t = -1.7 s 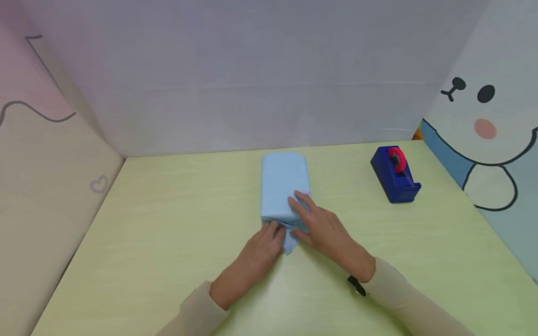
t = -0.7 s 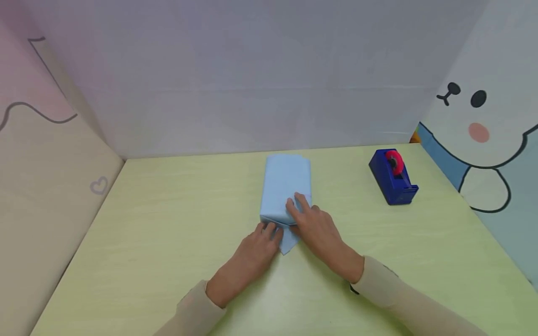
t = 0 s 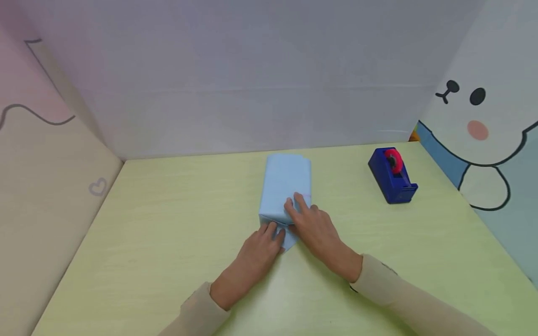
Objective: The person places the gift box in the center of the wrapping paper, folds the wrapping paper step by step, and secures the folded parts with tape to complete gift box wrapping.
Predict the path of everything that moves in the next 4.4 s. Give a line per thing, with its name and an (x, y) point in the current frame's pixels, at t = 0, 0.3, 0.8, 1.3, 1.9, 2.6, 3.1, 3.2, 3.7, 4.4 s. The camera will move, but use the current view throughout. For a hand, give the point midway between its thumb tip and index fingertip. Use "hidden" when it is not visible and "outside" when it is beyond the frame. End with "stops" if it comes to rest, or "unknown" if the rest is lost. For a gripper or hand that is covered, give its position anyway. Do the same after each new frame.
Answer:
left hand: (280, 240) (273, 235) (278, 245) (275, 255) (286, 260) (278, 247) (273, 240) (273, 243) (269, 222) (272, 215)

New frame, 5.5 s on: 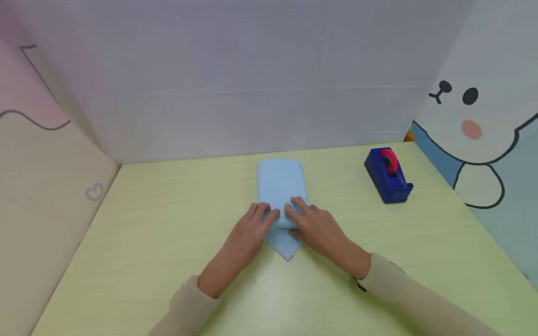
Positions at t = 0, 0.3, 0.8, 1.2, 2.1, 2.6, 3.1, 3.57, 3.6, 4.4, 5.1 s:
left hand: (269, 221) (280, 248) (277, 250) (278, 242) (277, 241) (274, 234) (277, 231) (272, 218) (272, 218) (268, 218) (268, 216)

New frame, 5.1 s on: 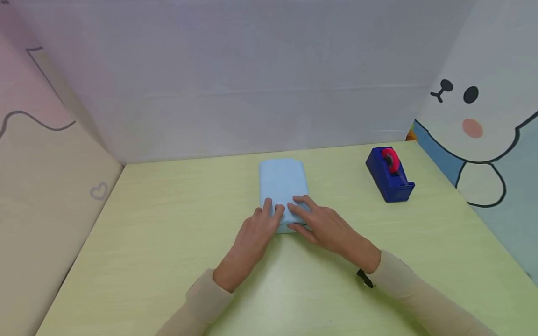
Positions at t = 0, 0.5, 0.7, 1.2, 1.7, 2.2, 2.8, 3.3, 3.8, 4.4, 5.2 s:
left hand: (270, 215) (280, 217) stops
right hand: (288, 218) (288, 218) (290, 219) (297, 219) (297, 220) (295, 222) (293, 222) (298, 222) (317, 212) (343, 205) (394, 184)

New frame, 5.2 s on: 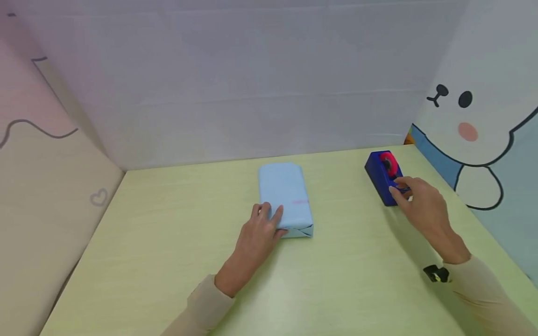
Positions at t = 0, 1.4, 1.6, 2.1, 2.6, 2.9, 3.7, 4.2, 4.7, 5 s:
strip of clear tape: hidden (399, 178) (399, 178) (400, 179) (402, 181) (403, 184) (404, 188) (406, 190) (404, 194) (403, 195)
right hand: (391, 187) (403, 184) (404, 183) (406, 183) (407, 187) (408, 191) (407, 198) (405, 197) stops

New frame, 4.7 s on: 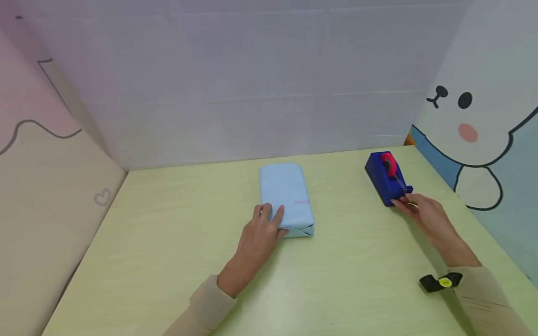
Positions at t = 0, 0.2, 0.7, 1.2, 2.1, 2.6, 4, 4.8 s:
strip of clear tape: (404, 194) (403, 195) (403, 196) (390, 200) (364, 206) (342, 212) (293, 227) (284, 223)

